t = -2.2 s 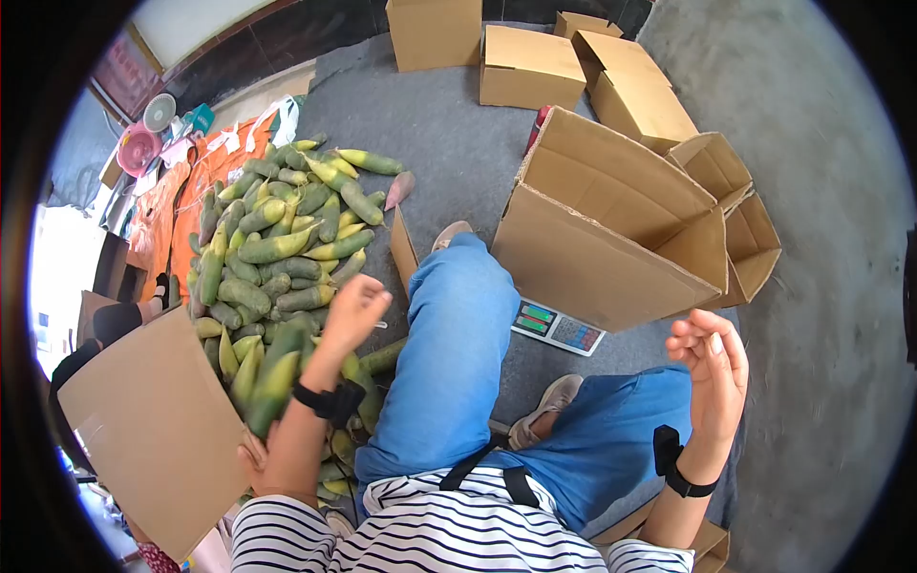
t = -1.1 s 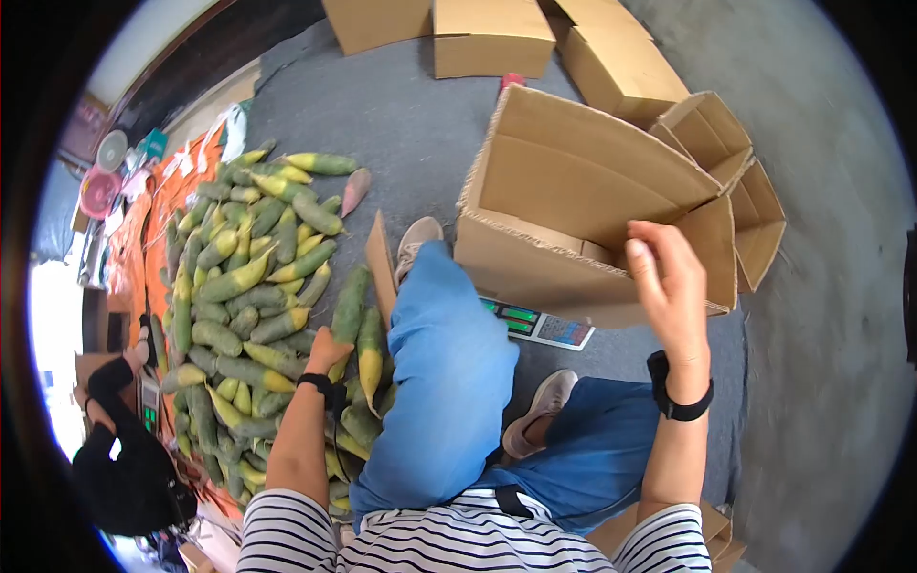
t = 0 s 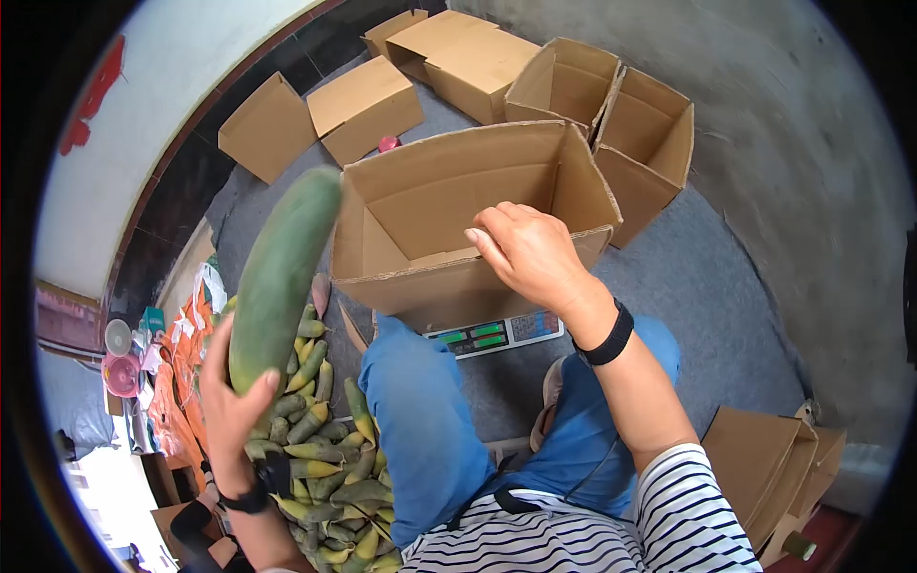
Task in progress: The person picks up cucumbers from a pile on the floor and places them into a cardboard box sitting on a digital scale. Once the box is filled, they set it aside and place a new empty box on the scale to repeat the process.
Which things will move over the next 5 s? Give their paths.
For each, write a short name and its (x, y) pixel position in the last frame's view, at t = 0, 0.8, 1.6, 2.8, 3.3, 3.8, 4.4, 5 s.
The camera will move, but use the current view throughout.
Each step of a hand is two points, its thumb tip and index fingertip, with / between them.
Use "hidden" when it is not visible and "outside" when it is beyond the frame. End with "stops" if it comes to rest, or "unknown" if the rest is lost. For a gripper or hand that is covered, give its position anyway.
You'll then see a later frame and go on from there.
green-yellow cucumber: (282, 279) (467, 226) hidden hidden hidden hidden hidden hidden
green-yellow cucumber: (360, 410) (360, 410) (375, 414) (392, 256) hidden hidden hidden hidden
green-yellow cucumber: hidden hidden (396, 478) (396, 478) (396, 478) (394, 469) (244, 402) (443, 240)
left hand: (272, 373)/(237, 315) (455, 200)/(490, 153) (382, 426)/(367, 424) (322, 273)/(307, 228) (366, 460)/(355, 453) (407, 471)/(389, 466) (229, 444)/(180, 411) (327, 359)/(319, 347)
right hand: (473, 234)/(490, 231) (472, 259)/(503, 262) (470, 268)/(487, 258) (475, 273)/(500, 262) (471, 268)/(498, 252) (466, 265)/(494, 249) (474, 270)/(503, 258) (473, 266)/(495, 252)

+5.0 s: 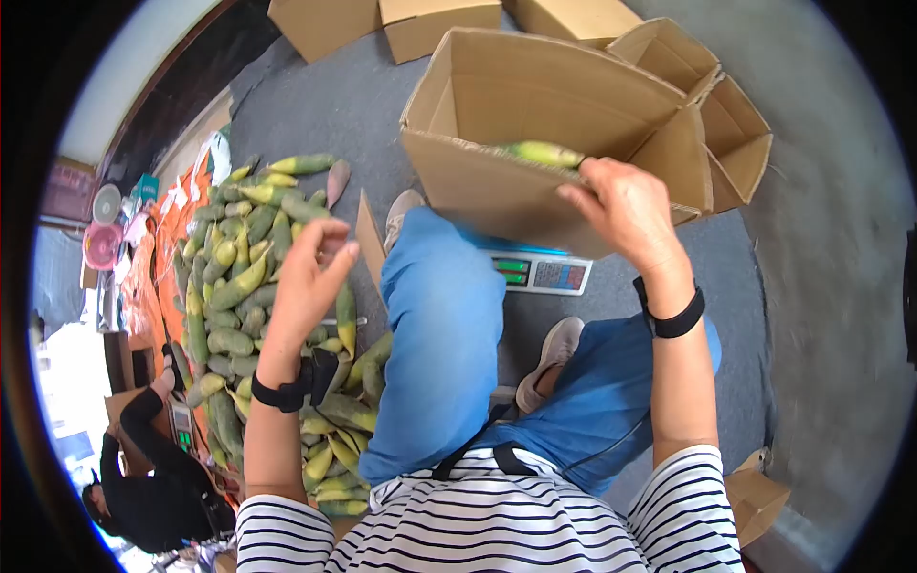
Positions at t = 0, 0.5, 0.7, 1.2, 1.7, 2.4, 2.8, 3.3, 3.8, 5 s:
open cardboard box: (552, 143) (525, 161) (523, 156) (524, 154) (537, 143) (525, 158) (519, 162) (547, 141) (563, 142) (524, 142)
green-yellow cucumber: (374, 381) (374, 381) (374, 381) (363, 374) (267, 135) hidden hidden hidden hidden hidden
green-yellow cucumber: (348, 411) (348, 411) (348, 411) (348, 411) (348, 411) (348, 411) (356, 414) (297, 343) (603, 40) hidden
left hand: (354, 250)/(346, 234) (330, 367)/(321, 361) (367, 372)/(355, 359) (362, 373)/(344, 357) (236, 169)/(210, 131) (354, 325)/(355, 316) (333, 411)/(331, 393) (276, 371)/(266, 338) (453, 82)/(458, 6) (376, 344)/(363, 332)

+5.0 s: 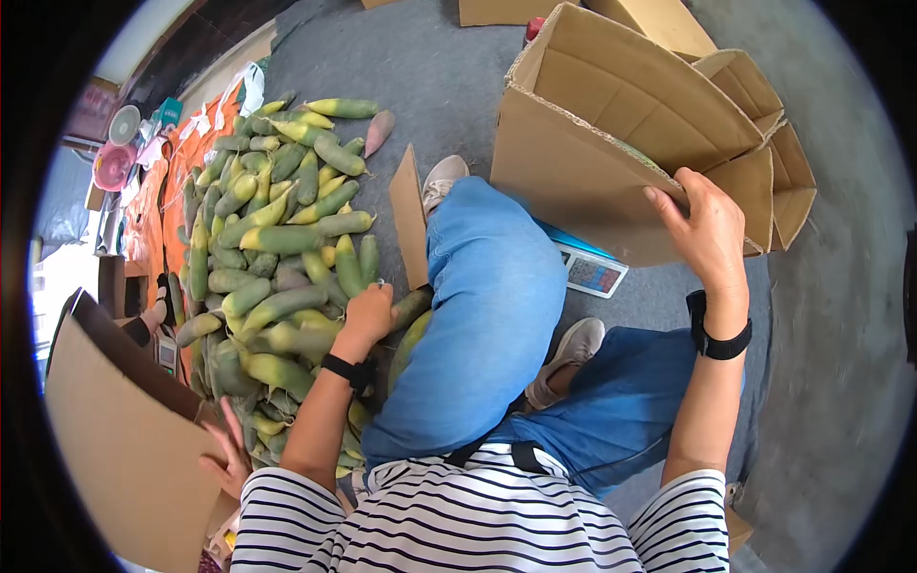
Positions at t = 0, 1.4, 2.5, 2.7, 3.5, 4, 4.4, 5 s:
green-yellow cucumber: hidden (385, 374) (385, 374) (385, 374) (379, 350) (367, 294) (691, 141) hidden
left hand: (398, 312)/(386, 297) (372, 368)/(353, 347) (361, 318)/(356, 311) (375, 353)/(363, 344) (382, 366)/(376, 370) (208, 260)/(229, 232) outside/(543, 5) (445, 318)/(435, 273)

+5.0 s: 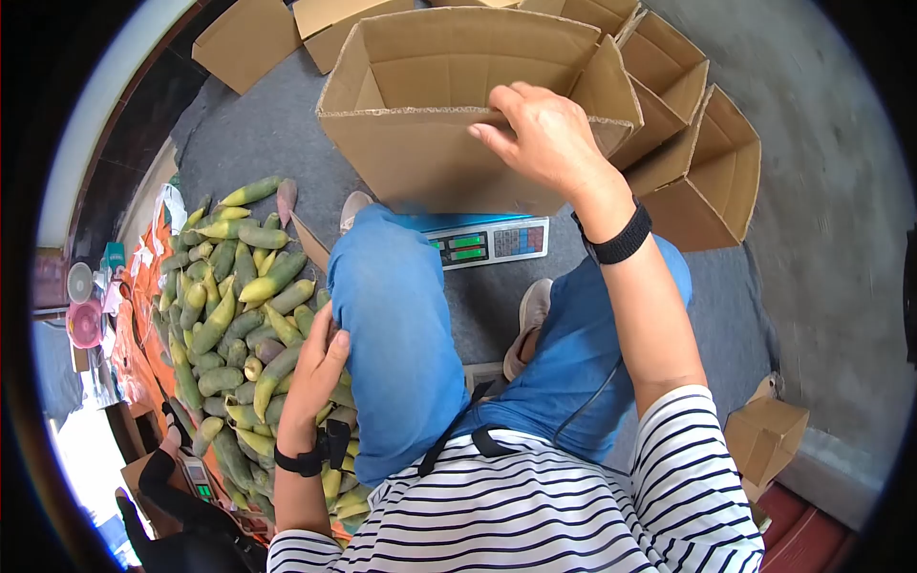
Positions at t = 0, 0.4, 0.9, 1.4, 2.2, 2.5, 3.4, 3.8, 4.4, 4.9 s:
curved green cucumber: (275, 372) (275, 372) (275, 372) (275, 369) (243, 304) outside hidden hidden hidden hidden
left hand: (346, 331)/(337, 299) (341, 332)/(350, 323) (341, 331)/(346, 348) (273, 376)/(260, 367) (250, 339)/(222, 332) (312, 52)/outside (378, 339)/(334, 280) (375, 341)/(329, 283) (347, 343)/(310, 291) unknown
right hand: (482, 132)/(506, 119) (485, 95)/(507, 77) (479, 124)/(505, 109) (479, 127)/(501, 109) (486, 134)/(511, 118) (488, 145)/(509, 125) (490, 116)/(500, 93) (490, 104)/(504, 87) (464, 227)/(480, 209) unknown

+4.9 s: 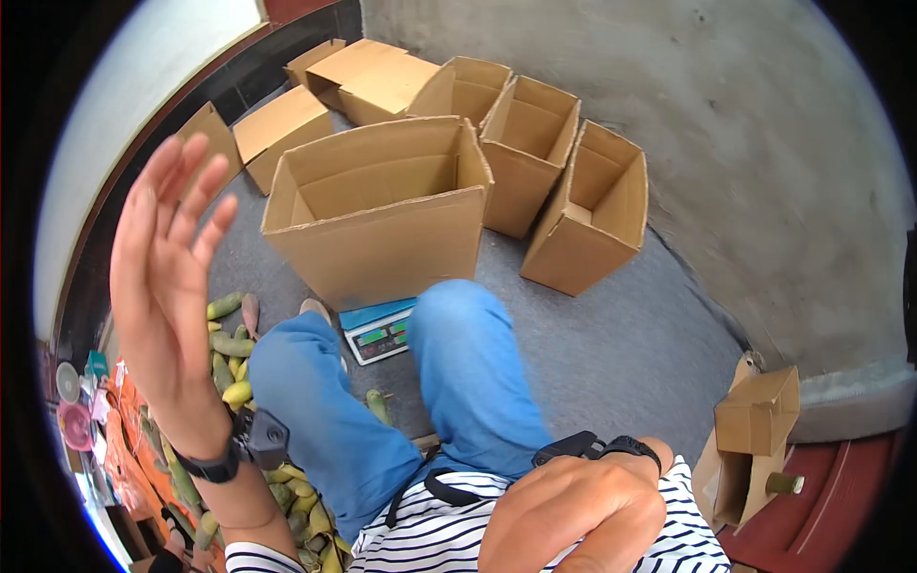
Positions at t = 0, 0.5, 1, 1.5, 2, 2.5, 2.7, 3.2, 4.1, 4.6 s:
open cardboard box: (380, 212) (380, 212) (382, 212) (398, 213) (601, 328) (696, 428) (666, 425) stops
open cardboard box: (590, 209) (590, 209) (590, 209) (590, 209) (590, 209) (590, 209) (590, 209) (588, 179) (572, 264) (442, 203)
left hand: (132, 196)/(177, 142) (259, 190)/(239, 182) (275, 216)/(261, 230) (286, 220)/(289, 222) (512, 267)/(495, 267) (437, 207)/(423, 221) (442, 211)/(430, 225) (409, 219)/(396, 232) (276, 394)/(242, 357) (287, 412)/(274, 391)
right hand: outside (579, 254)/(588, 250) (516, 153)/(520, 177) (489, 179)/(504, 182) (679, 389)/(672, 395) (724, 486)/(726, 495) (727, 347)/(732, 350) (595, 219)/(605, 215) (610, 301)/(616, 297) (535, 236)/(543, 231)

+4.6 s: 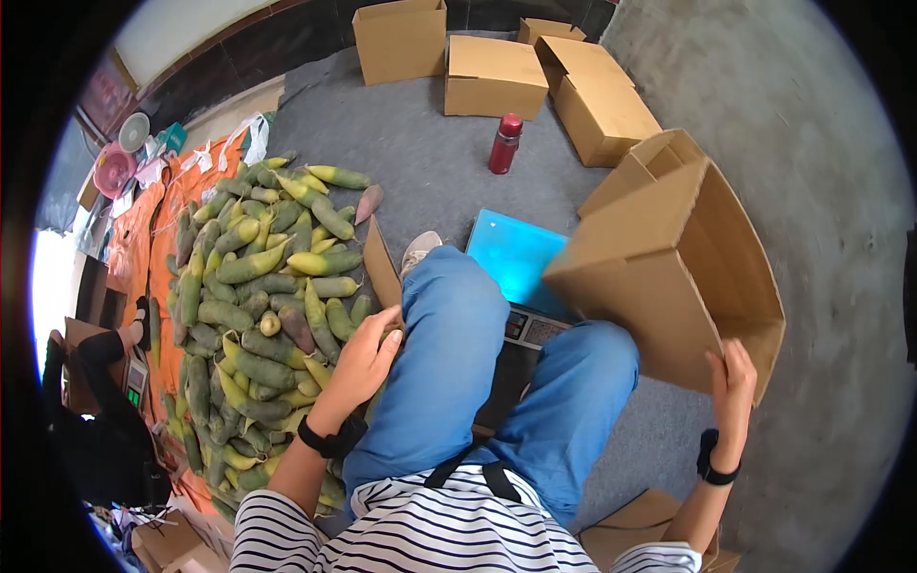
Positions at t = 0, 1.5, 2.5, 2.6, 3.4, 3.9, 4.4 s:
open cardboard box: (673, 279) (556, 222) (553, 215) (553, 215) (605, 231) (577, 231) (569, 218)
flat cardboard piece: (380, 265) (408, 257) (410, 266) stops
green-yellow cucumber: (319, 322) (319, 322) (316, 313) (314, 310) (555, 200) hidden hidden
left hand: (401, 340)/(394, 308) (409, 309)/(410, 283) (331, 315)/(320, 304) (318, 311)/(313, 307) (556, 187)/(540, 171) (393, 198)/(392, 202) (399, 356)/(399, 346)
right hand: (712, 352)/(719, 353) (592, 265)/(599, 256) (551, 276)/(548, 258) (559, 263)/(556, 244) (585, 271)/(602, 265) (582, 268)/(600, 267) (576, 265)/(591, 258)

